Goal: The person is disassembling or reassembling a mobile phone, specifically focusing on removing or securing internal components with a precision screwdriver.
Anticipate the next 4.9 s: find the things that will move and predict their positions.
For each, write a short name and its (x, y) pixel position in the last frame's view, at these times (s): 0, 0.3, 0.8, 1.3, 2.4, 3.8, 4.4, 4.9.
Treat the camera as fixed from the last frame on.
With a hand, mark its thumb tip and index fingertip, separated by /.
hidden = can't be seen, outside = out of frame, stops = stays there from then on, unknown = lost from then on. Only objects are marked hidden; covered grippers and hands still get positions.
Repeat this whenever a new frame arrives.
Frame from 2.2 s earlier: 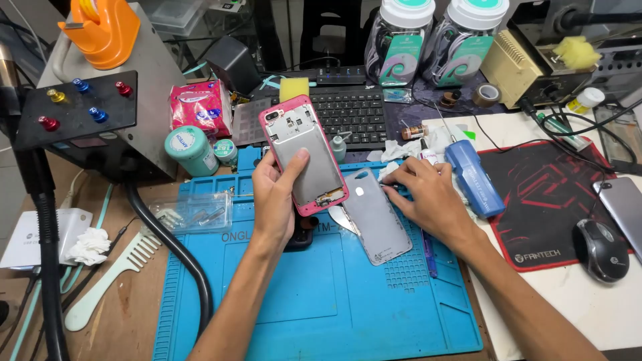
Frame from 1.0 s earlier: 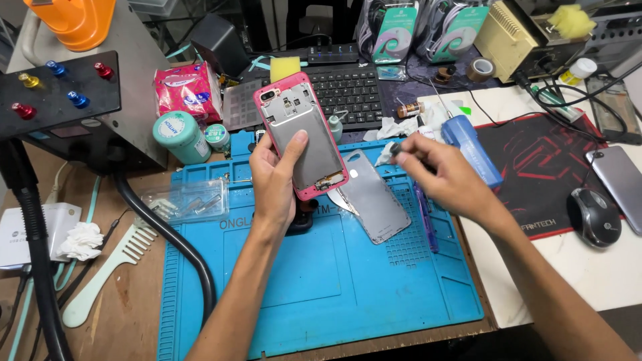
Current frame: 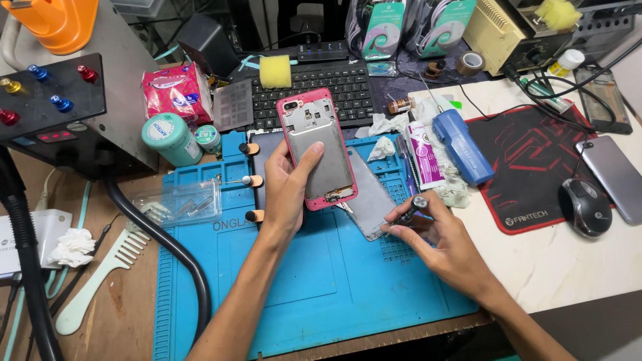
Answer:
pink phone with exposed internals: (317, 149) (319, 150) (314, 148) (312, 150) (338, 168) (352, 193) stops
black precision screwdriver: (407, 214) (410, 218) (402, 172) (387, 146) (364, 188) (345, 221) (346, 223) (351, 224)
left hand: (324, 140)/(319, 135) (327, 140)/(322, 135) (321, 139)/(318, 132) (316, 142)/(297, 118) (359, 161)/(362, 167) (368, 197)/(363, 212) stops
right hand: (394, 232)/(398, 213) (396, 233)/(401, 215) (390, 188)/(395, 163) (378, 152)/(389, 137) (365, 189)/(371, 166) (376, 188)/(368, 190) (377, 179)/(370, 183) (383, 164)/(379, 168)

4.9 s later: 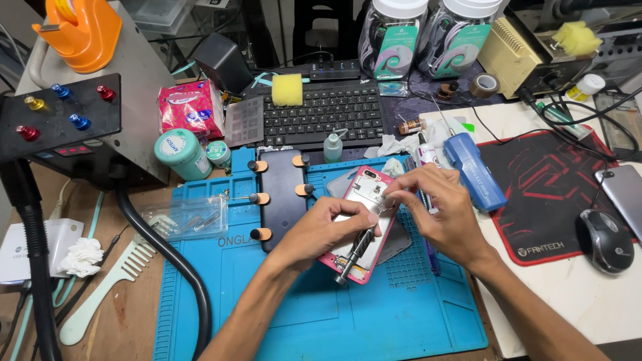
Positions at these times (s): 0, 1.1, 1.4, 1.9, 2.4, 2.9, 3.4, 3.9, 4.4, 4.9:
pink phone with exposed internals: (360, 224) (352, 221) (355, 225) (356, 223) (355, 224) (355, 224) (337, 198) (351, 218) (355, 226) (357, 227)
black precision screwdriver: (357, 251) (345, 244) (344, 251) (346, 250) (346, 253) (346, 252) (337, 218) (339, 237) (341, 245) (343, 245)
left hand: (376, 224)/(372, 238) (366, 221)/(363, 234) (368, 225)/(366, 240) (368, 225)/(366, 239) (370, 226)/(367, 243) (368, 226)/(366, 241) (347, 192)/(349, 205) (361, 213)/(362, 229) (365, 220)/(367, 236) (366, 223)/(367, 239)
right hand: (392, 191)/(388, 194) (378, 213)/(376, 200) (381, 216)/(377, 213) (381, 208)/(382, 211) (381, 212)/(379, 216) (383, 207)/(383, 209) (382, 203)/(377, 201) (387, 204)/(382, 198) (384, 206)/(378, 206) (382, 210)/(378, 211)

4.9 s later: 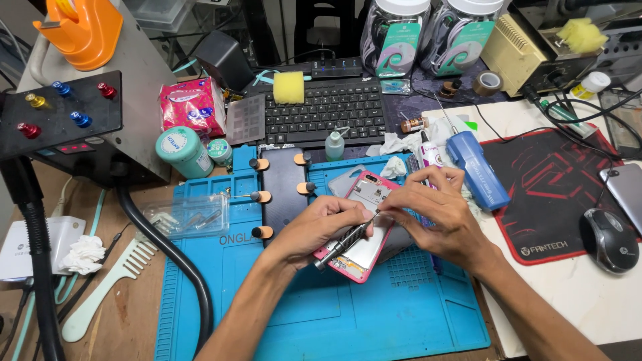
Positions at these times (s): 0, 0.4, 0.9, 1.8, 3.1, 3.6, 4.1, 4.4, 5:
pink phone with exposed internals: (358, 225) (356, 223) (363, 223) (370, 220) (347, 191) (342, 184) (343, 188) (351, 191) (365, 194)
black precision screwdriver: (344, 243) (344, 243) (342, 243) (346, 250) (353, 221) (376, 210) (377, 206) (379, 203) (415, 182)
left hand: (367, 220)/(368, 236) (369, 221)/(368, 237) (375, 214)/(372, 235) (379, 210)/(377, 224) (358, 183)/(358, 194) (346, 174)/(357, 188) (357, 180)/(360, 187) (351, 176)/(368, 188) (362, 191)/(331, 133)
right hand: (384, 207)/(380, 209) (381, 209)/(380, 208) (385, 206)/(382, 206) (383, 202)/(379, 206) (365, 254)/(373, 215) (367, 214)/(373, 199) (374, 209)/(377, 199) (375, 206)/(377, 198) (390, 186)/(393, 197)

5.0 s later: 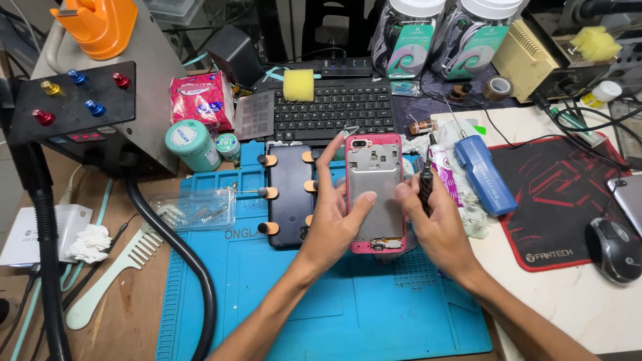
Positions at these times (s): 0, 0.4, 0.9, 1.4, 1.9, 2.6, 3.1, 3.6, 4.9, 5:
pink phone with exposed internals: (376, 194) (382, 199) (379, 203) (371, 212) (312, 228) (305, 216) stops
black precision screwdriver: (425, 183) (431, 180) (431, 180) (422, 187) (350, 197) (354, 191) (398, 160) (425, 160) (399, 166) (401, 166)
dark phone with clamps attached: (291, 196) (291, 196) (290, 194) (279, 199) (222, 205) (216, 206) stops
left hand: (372, 191)/(344, 132) (371, 191)/(358, 160) (318, 206)/(277, 153) (300, 211)/(263, 159) (249, 207)/(207, 170) unknown
right hand: (401, 187)/(403, 199) (388, 188)/(411, 181) (389, 193)/(414, 186) (381, 203)/(403, 194) (329, 218)/(343, 209) (330, 207)/(343, 205) (400, 154)/(375, 155) (423, 168)/(414, 158) (391, 176)/(393, 157) (393, 174)/(396, 155)

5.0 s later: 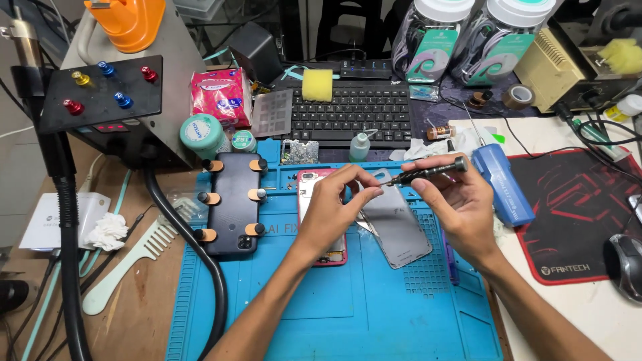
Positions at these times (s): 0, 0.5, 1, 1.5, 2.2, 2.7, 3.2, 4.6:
black precision screwdriver: (424, 173) (420, 175) (361, 141) (325, 145) (343, 145) (338, 151) (327, 154) (348, 144)
left hand: (381, 189)/(381, 187) (376, 186)/(377, 187) (301, 147)/(312, 132) (310, 167)/(318, 148) (328, 175)/(330, 162) (316, 169)/(328, 157) (313, 171)/(327, 159) (311, 163)/(324, 156)
right hand: (415, 182)/(420, 163) (412, 183)/(415, 166) (357, 151)/(357, 120) (329, 155)/(333, 124) (343, 157)/(349, 127) (337, 164)/(345, 132) (328, 166)/(334, 137) (341, 161)/(359, 122)

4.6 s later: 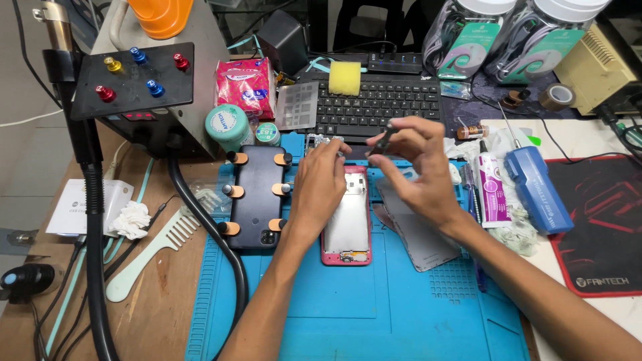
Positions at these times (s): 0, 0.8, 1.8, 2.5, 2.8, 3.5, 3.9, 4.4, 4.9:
black precision screwdriver: (381, 141) (476, 162) (480, 168) (474, 190) (477, 188) (388, 161) (372, 169) stops
left hand: (338, 159)/(352, 152) (405, 210)/(422, 208) (418, 183)/(419, 190) (412, 182)/(422, 190) (414, 184)/(423, 194) (357, 162)/(353, 155) (364, 182)/(358, 167) stops
right hand: (372, 159)/(395, 119) (457, 174)/(508, 140) (463, 176)/(486, 152) (454, 195)/(479, 183) (455, 190)/(482, 180) (382, 178)/(394, 137) (376, 181)/(381, 150) stops

